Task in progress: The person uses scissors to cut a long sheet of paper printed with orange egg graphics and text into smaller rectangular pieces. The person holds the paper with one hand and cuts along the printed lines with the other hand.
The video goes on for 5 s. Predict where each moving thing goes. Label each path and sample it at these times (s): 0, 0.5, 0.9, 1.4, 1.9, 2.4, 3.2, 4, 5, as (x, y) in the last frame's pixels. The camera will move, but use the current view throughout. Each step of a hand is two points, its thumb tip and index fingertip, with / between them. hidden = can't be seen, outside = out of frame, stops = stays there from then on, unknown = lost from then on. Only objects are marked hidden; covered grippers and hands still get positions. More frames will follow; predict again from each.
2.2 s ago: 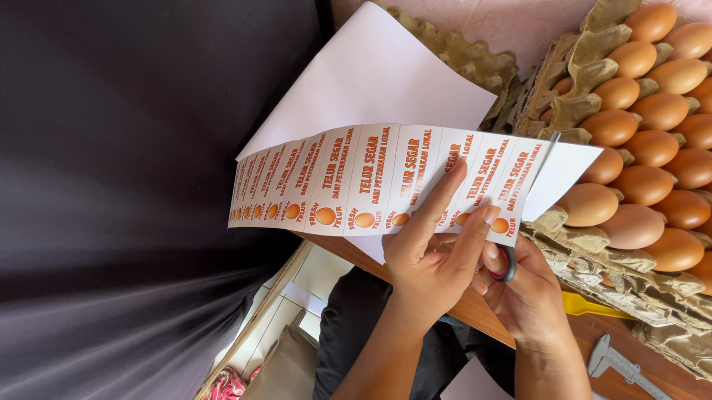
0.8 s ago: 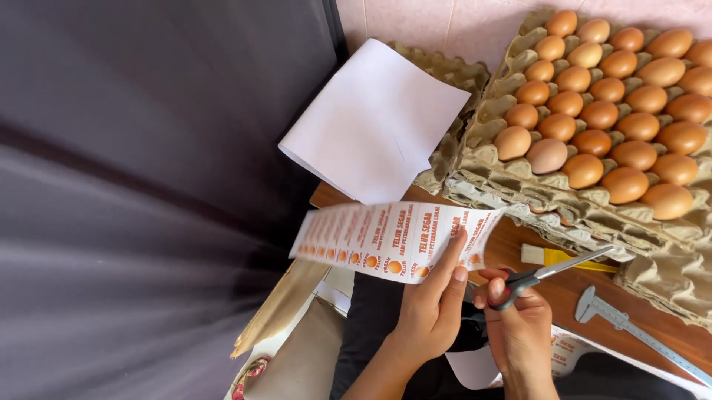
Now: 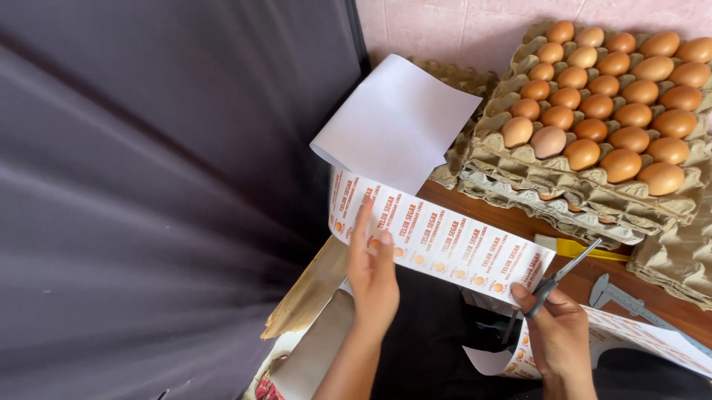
long strip of printed egg labels: (436, 239) (382, 208) (437, 237) (444, 268) (424, 224) (364, 229) (307, 241) (301, 232) (343, 208)
black-handled scissors: (553, 282) (547, 291) (555, 275) (548, 261) (566, 265) (541, 252) (484, 251) (451, 263) (430, 273)
left hand: (385, 235)/(367, 202) (362, 183)/(359, 157) (424, 231)/(450, 229) (418, 265)/(454, 273) (481, 332)/(446, 252) (429, 262)/(403, 228) (419, 251)/(400, 223) (400, 234)/(377, 205) (397, 219)/(369, 189)
right hand: (516, 290)/(517, 277) (518, 301)/(518, 291) (518, 281)/(515, 270) (510, 264)/(518, 266) (521, 252)/(528, 256) (493, 247)/(500, 251) (455, 256)/(456, 265) (436, 282)/(438, 278) (420, 294)/(421, 294)

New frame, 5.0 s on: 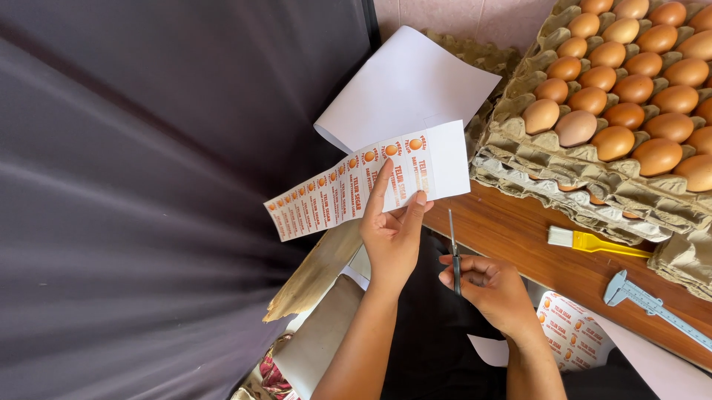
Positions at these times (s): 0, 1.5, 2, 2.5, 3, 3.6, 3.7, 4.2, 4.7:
long strip of printed egg labels: (362, 183) (399, 189) (405, 195) (405, 198) stops
left hand: (422, 197)/(392, 163) (437, 216)/(399, 174) (441, 223)/(403, 179) (442, 227)/(404, 182) stops

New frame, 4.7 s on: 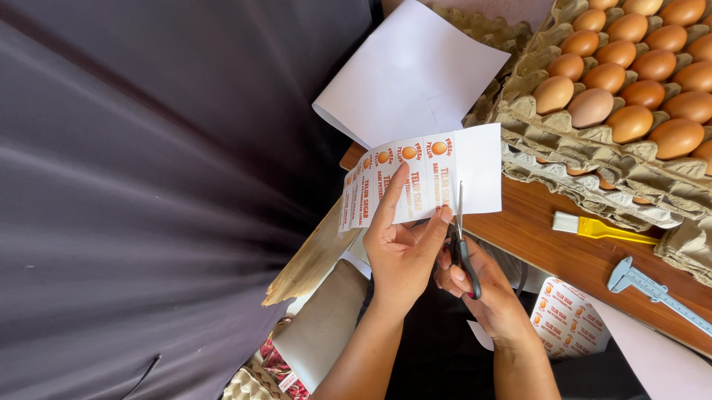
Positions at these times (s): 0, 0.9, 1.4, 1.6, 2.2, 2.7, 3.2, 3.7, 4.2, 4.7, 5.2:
long strip of printed egg labels: (408, 183) (412, 183) (412, 185) (413, 186) (414, 187) (414, 188) (415, 188) (413, 189) (414, 193) (418, 197) (422, 198)
left hand: (445, 214)/(408, 167) (450, 215)/(412, 168) (450, 217)/(412, 170) (449, 218)/(411, 172) (453, 221)/(413, 173) (454, 221)/(415, 174) (457, 223)/(414, 174) (453, 221)/(415, 176) (451, 218)/(418, 179) (454, 225)/(429, 188) (454, 224)/(435, 192)
right hand: (454, 270)/(445, 264) (454, 270)/(449, 267) (453, 272)/(450, 270) (456, 272)/(449, 267) (457, 275)/(452, 271) (458, 275)/(455, 273) (459, 277)/(455, 273) (459, 274)/(452, 270) (456, 275)/(455, 277) (465, 279)/(456, 274) (464, 279)/(456, 275)

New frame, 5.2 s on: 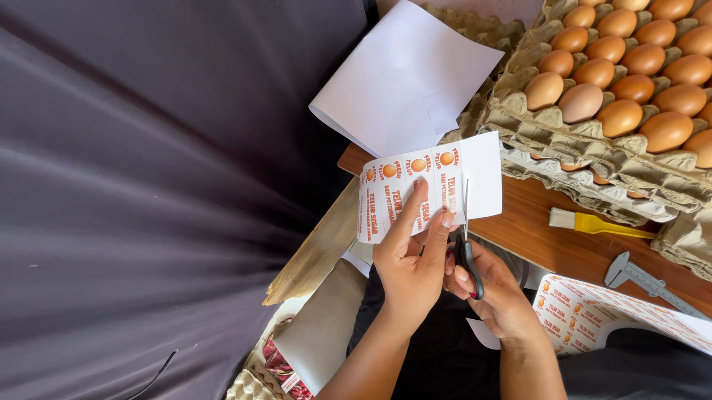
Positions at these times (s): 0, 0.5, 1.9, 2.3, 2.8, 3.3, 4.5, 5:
left hand: (445, 219)/(426, 187) (446, 218)/(426, 185) (456, 222)/(434, 187) stops

